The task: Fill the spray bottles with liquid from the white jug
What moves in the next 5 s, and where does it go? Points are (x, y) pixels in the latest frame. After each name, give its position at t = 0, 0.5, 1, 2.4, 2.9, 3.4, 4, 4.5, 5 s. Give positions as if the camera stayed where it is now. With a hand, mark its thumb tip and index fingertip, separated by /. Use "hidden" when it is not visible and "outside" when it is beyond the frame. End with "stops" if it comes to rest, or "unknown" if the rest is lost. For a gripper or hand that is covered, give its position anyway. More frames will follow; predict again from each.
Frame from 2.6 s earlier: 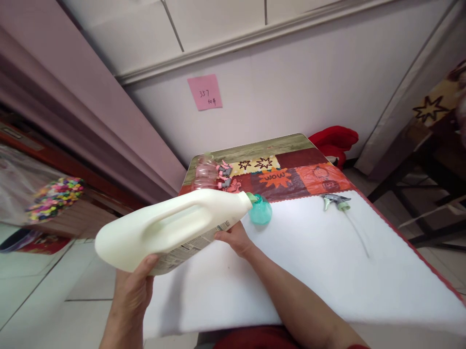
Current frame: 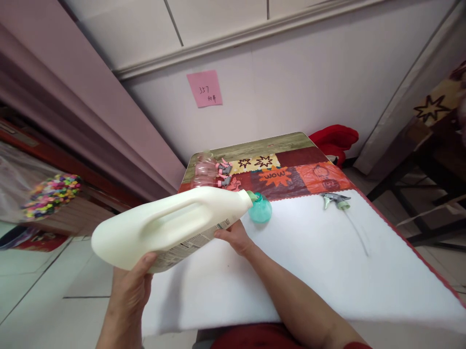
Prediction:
white jug with green spout: (173, 228) (173, 228) (179, 229) (165, 218) (161, 219) (159, 219) (156, 224) stops
green translucent spray bottle: (261, 209) (261, 209) (261, 209) (261, 209) (261, 209) (261, 209) (258, 209) (243, 210) (244, 216)
grey and green spray head with tube: (337, 201) (337, 201) (337, 201) (337, 201) (337, 201) (337, 200) (360, 166) (378, 92) (351, 95)
left hand: (159, 245)/(146, 222) (159, 245)/(146, 222) (160, 246)/(149, 225) (140, 238)/(134, 240) (153, 232)/(142, 236) (196, 246)/(161, 236) (272, 222)/(250, 201) (246, 227)/(233, 203) (230, 225)/(240, 208)
right hand: (210, 236)/(213, 214) (210, 235)/(212, 215) (208, 239)/(211, 215) (217, 234)/(219, 232) (294, 233)/(293, 233) (339, 205)/(351, 206) (363, 173)/(355, 181) (350, 108)/(335, 105) (338, 97)/(310, 110)

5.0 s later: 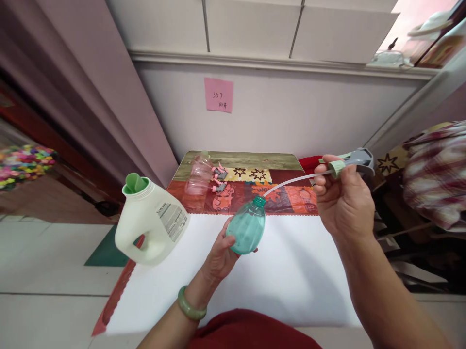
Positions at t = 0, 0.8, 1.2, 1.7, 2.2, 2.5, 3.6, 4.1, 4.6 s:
green translucent spray bottle: (246, 229) (245, 231) (247, 231) (249, 232) (249, 229) (245, 225) (251, 220) (249, 220) (243, 212)
grey and green spray head with tube: (354, 163) (274, 184) (280, 176) (278, 181) (281, 179) (278, 179) (292, 175) (301, 188) (266, 178)
left hand: (235, 236)/(241, 220) (225, 216)/(259, 233) (229, 216)/(262, 239) (230, 216)/(263, 235) (228, 216)/(251, 223) (256, 245)/(225, 213) (243, 225)/(244, 218) (248, 240)/(226, 205) (233, 208)/(243, 208)
right hand: (347, 163)/(323, 161) (273, 190)/(258, 194) (279, 183)/(262, 189) (274, 194)/(261, 196) (278, 189)/(265, 194) (273, 188)/(261, 190) (284, 187)/(270, 189) (278, 189)/(265, 189) (254, 180)/(246, 184)

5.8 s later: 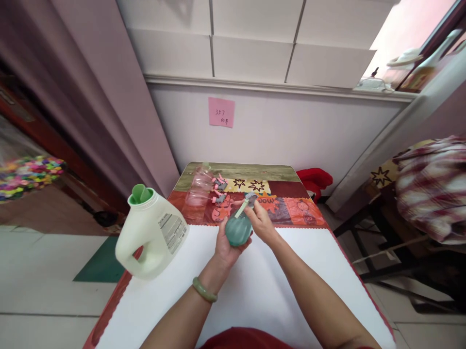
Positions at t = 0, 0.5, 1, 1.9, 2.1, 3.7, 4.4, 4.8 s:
green translucent spray bottle: (238, 230) (243, 231) (305, 203) (305, 200) (304, 198) (303, 204) stops
grey and green spray head with tube: (248, 202) (258, 209) (320, 190) (313, 185) (312, 184) (311, 190) stops
pink translucent spray bottle: (197, 198) (197, 198) (197, 198) (197, 198) (197, 198) (195, 200) (248, 247) (245, 239)
grey and pink spray head with tube: (218, 199) (218, 199) (218, 199) (218, 199) (218, 199) (219, 199) (252, 203) (275, 206)
left hand: (228, 216)/(240, 217) (235, 220)/(247, 220) (248, 241)/(240, 223) (246, 244)/(240, 225) unknown
right hand: (243, 205)/(240, 205) (236, 238)/(252, 211) (295, 203)/(312, 197) (297, 201)/(311, 193) (296, 199)/(311, 191) (307, 235)/(311, 229) (251, 247)/(250, 228) (256, 253)/(257, 229)

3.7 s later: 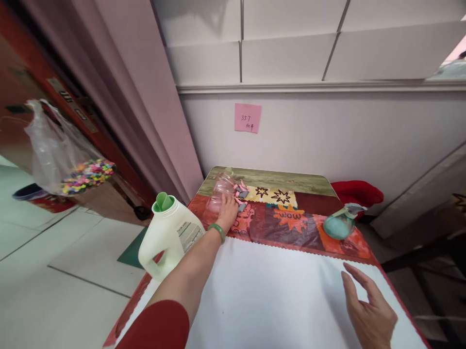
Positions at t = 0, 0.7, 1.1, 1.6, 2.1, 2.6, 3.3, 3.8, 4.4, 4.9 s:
pink translucent spray bottle: (216, 205) (269, 275) (266, 268) (258, 302) (254, 312) (258, 330) (261, 329) (238, 271) (269, 243) (273, 245)
grey and pink spray head with tube: (240, 207) (276, 222) (306, 232) (304, 274) (300, 287) (295, 286) (341, 280) (341, 253) (333, 256) (332, 256)
left hand: (243, 209)/(242, 200) (280, 236)/(278, 232) (275, 299)/(254, 253) (253, 303)/(263, 331) (243, 306)/(257, 301) (238, 295)/(279, 346) outside/(266, 313) (238, 287)/(237, 267) (277, 257)/(261, 231) (280, 258)/(265, 231)
right hand: (348, 273)/(353, 264) (272, 280)/(271, 251) (277, 295)/(280, 258) (300, 263)/(289, 277) (279, 290)/(277, 299) (278, 304)/(279, 315) (330, 280)/(315, 282) (335, 255)/(344, 251) (341, 266)/(348, 251) (342, 263)/(355, 254)

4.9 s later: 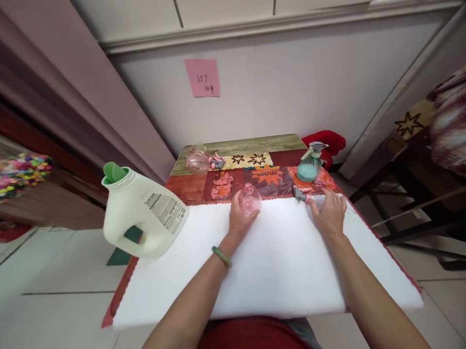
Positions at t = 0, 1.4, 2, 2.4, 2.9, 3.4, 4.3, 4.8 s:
white jug with green spout: (143, 214) (143, 214) (143, 214) (143, 214) (143, 214) (144, 220) (162, 249) (148, 264)
left hand: (258, 210)/(241, 191) (250, 221)/(231, 196) (234, 220)/(222, 205) (228, 223)/(218, 209) (125, 267)/(91, 270) (139, 234)/(134, 235) (142, 253)/(139, 250) (19, 332)/(57, 284)
right hand: (310, 199)/(320, 189) (338, 205)/(341, 195) (332, 205)/(345, 194) (303, 216)/(311, 199) (197, 223)/(195, 224) (195, 232)/(195, 237) (182, 259)/(181, 237) (183, 262)/(180, 238)

